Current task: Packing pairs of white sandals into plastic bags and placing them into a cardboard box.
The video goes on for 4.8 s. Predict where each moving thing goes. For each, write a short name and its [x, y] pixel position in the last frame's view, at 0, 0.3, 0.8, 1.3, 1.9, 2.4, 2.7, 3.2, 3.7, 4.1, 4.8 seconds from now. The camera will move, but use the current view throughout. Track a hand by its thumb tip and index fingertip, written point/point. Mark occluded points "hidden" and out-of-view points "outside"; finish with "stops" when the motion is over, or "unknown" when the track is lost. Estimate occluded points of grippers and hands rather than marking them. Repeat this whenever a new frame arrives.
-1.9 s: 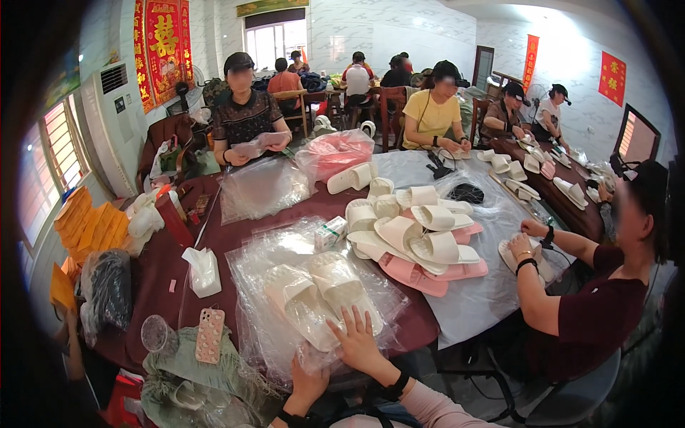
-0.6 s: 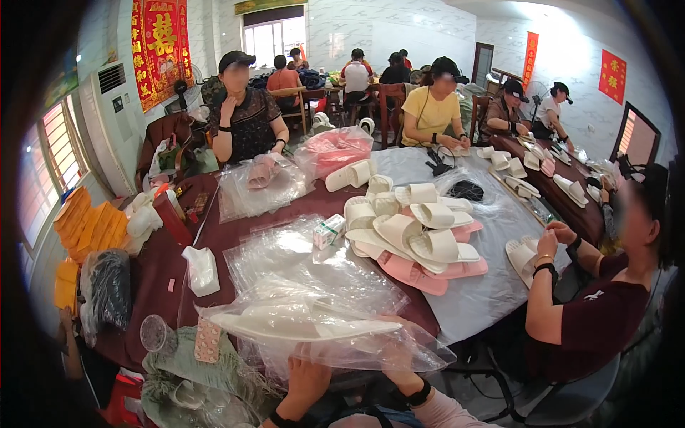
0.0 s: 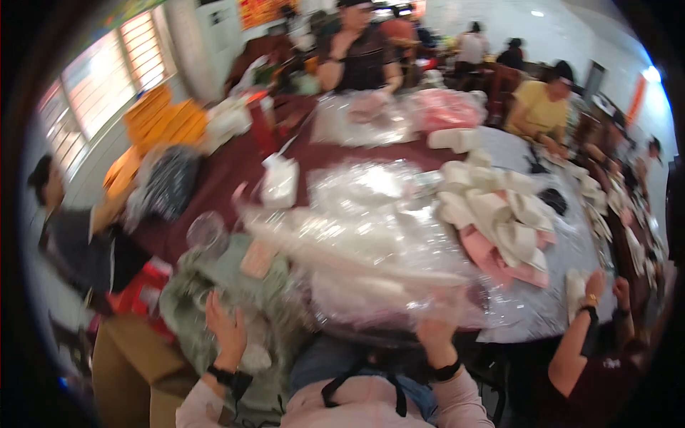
bagged pair of white sandals: [353, 262] [308, 262] [211, 328] [194, 308] hidden hidden hidden hidden hidden hidden hidden
pair of white sandals: [512, 240] [512, 240] [512, 240] [512, 240] [512, 240] [512, 240] [512, 240] [507, 243] [502, 250] [497, 244] [407, 275]
left hand: [239, 311]/[216, 292] [232, 345]/[211, 332] [212, 335]/[203, 326] [202, 279]/[194, 264] [245, 264]/[242, 244] [339, 311]/[345, 292] [374, 306]/[380, 286] stops
right hand: [429, 298]/[427, 291] [405, 299]/[405, 278] [268, 324]/[263, 318] [234, 325]/[230, 303] [252, 333]/[247, 318] [386, 276]/[391, 258] [485, 245]/[494, 236] [519, 231]/[526, 230] [505, 252]/[519, 246] [504, 248]/[513, 243] [404, 281]/[418, 264]

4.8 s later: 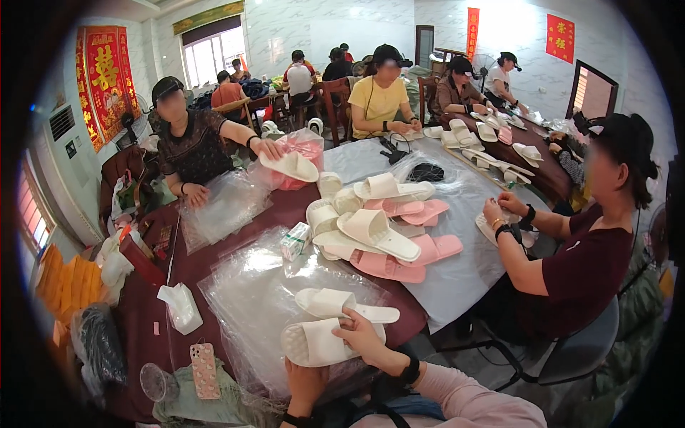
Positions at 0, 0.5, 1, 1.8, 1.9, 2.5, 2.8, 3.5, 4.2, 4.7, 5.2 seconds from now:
pair of white sandals: [334, 324] [344, 323] [351, 318] [367, 344] [369, 348] [376, 373] [380, 368] [350, 327] [312, 316] [312, 319] [314, 324]
clear plastic bag: [280, 310] [280, 310] [280, 310] [280, 310] [280, 310] [280, 310] [289, 308] [289, 315] [295, 312] [295, 312] [292, 319]
left hand: [329, 364]/[320, 345] [327, 365]/[317, 350] [329, 362]/[320, 348] [332, 362]/[316, 346] [333, 362]/[315, 345] [315, 359]/[303, 341] [310, 352]/[307, 347] [312, 347]/[310, 340] [297, 350]/[286, 334] [304, 355]/[287, 334] [303, 356]/[287, 337]
right hand: [333, 332]/[337, 309] [341, 331]/[346, 313] [356, 326]/[351, 312] [378, 339]/[373, 332] [381, 343]/[376, 336] [386, 366]/[380, 356] [390, 362]/[385, 353] [346, 332]/[345, 325] [308, 317]/[307, 303] [348, 309]/[348, 296] [366, 299]/[367, 294]

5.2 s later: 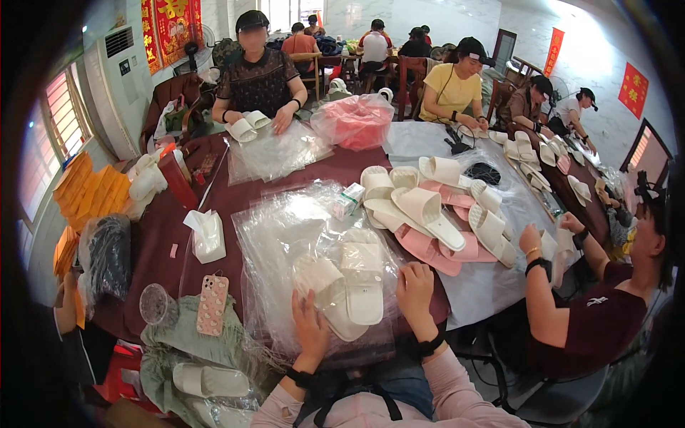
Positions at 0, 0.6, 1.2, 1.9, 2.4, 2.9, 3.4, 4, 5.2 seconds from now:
pair of white sandals: [342, 285] [351, 291] [346, 292] [344, 287] [337, 278] [334, 278] [334, 278] [335, 276] [328, 264]
right hand: [401, 275]/[403, 270] [385, 327]/[389, 311] [372, 336]/[364, 309] [379, 314]/[368, 295] [376, 295]/[376, 281] [372, 300]/[377, 289] [372, 319]/[368, 306] [360, 346]/[347, 322] [328, 322]/[325, 299]

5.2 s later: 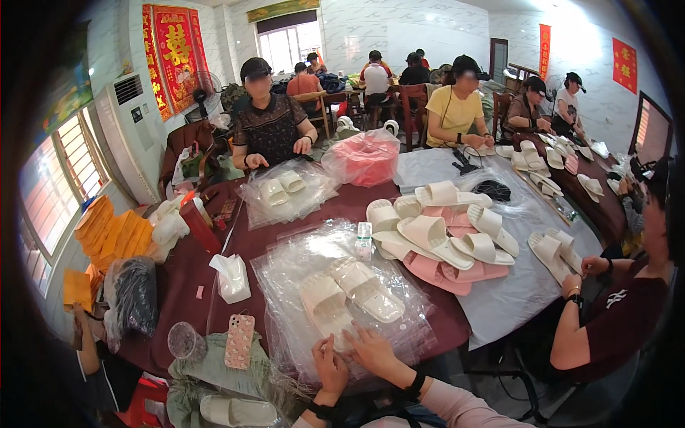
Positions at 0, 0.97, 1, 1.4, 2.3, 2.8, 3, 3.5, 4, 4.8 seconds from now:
pair of white sandals: [347, 299] [351, 297] [351, 297] [351, 296] [356, 300] [361, 310] [359, 309] [355, 323] [354, 337] [234, 421]
clear plastic bag: [347, 299] [349, 298] [348, 298] [349, 297] [354, 297] [355, 303] [354, 304] [351, 325] [366, 340] [238, 424]
left hand: [333, 353]/[332, 335] [333, 357]/[333, 341] [333, 357]/[333, 341] [335, 352]/[335, 341] [340, 349]/[345, 335] [351, 364]/[364, 358] [352, 365]/[364, 361] [331, 387]/[332, 377] [245, 427]/[226, 414] outside
right hand: [350, 353]/[345, 332] [376, 332]/[378, 325] [379, 331]/[381, 325] [392, 323]/[397, 317] [369, 376]/[369, 347] [393, 344]/[387, 324] [390, 342]/[382, 325] [406, 326]/[405, 317] [429, 325]/[434, 312] [278, 426]/[260, 418]

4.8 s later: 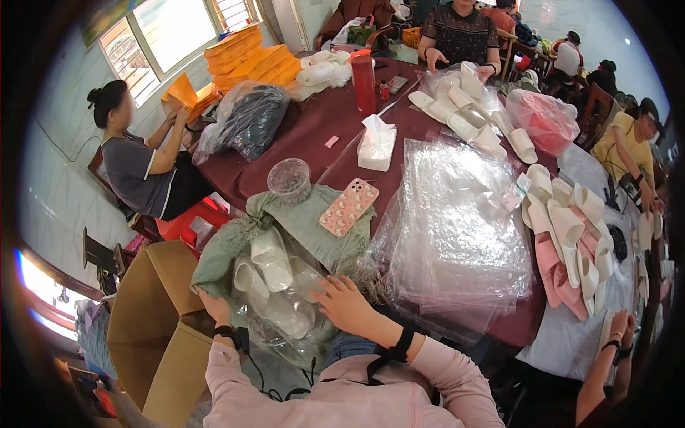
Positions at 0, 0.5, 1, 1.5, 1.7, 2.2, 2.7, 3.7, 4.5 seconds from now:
small white and green carton: [515, 194] [515, 194] [515, 194] [515, 194] [514, 190] [502, 178] stops
left hand: [216, 297]/[195, 282] [230, 281]/[219, 261] [398, 267]/[410, 247] [504, 223]/[514, 207] [505, 218]/[510, 207] [504, 196]/[495, 175] [402, 249]/[411, 231] [443, 280]/[449, 261] [441, 281]/[450, 262]
right hand: [323, 307]/[313, 290] [419, 285]/[424, 260] [442, 283]/[458, 262] [440, 284]/[458, 262] [440, 286]/[458, 264] [450, 286]/[467, 265] [454, 287]/[470, 265] [440, 286]/[457, 263] [525, 281]/[540, 271]

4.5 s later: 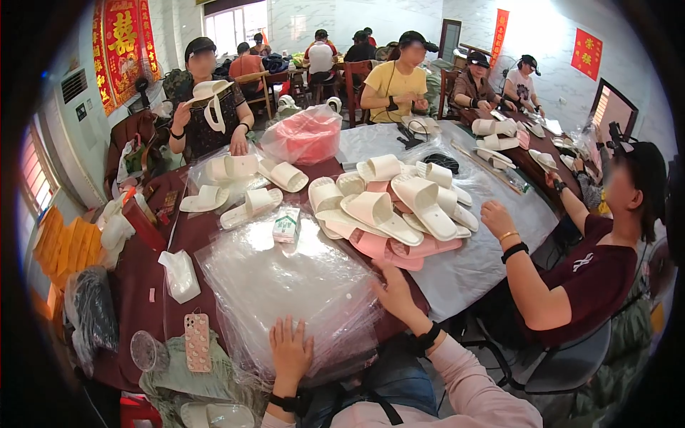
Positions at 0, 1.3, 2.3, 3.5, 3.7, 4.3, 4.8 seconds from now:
pair of white sandals with pinkish straps: [377, 214] [378, 215] [344, 239] [329, 309] [332, 305] [326, 307] [359, 344]
right hand: [374, 280]/[379, 261] [407, 231]/[402, 224] [426, 266]/[403, 248] [377, 308]/[368, 299] [379, 301]/[377, 290] [326, 320]/[312, 311] [383, 361]/[362, 342]

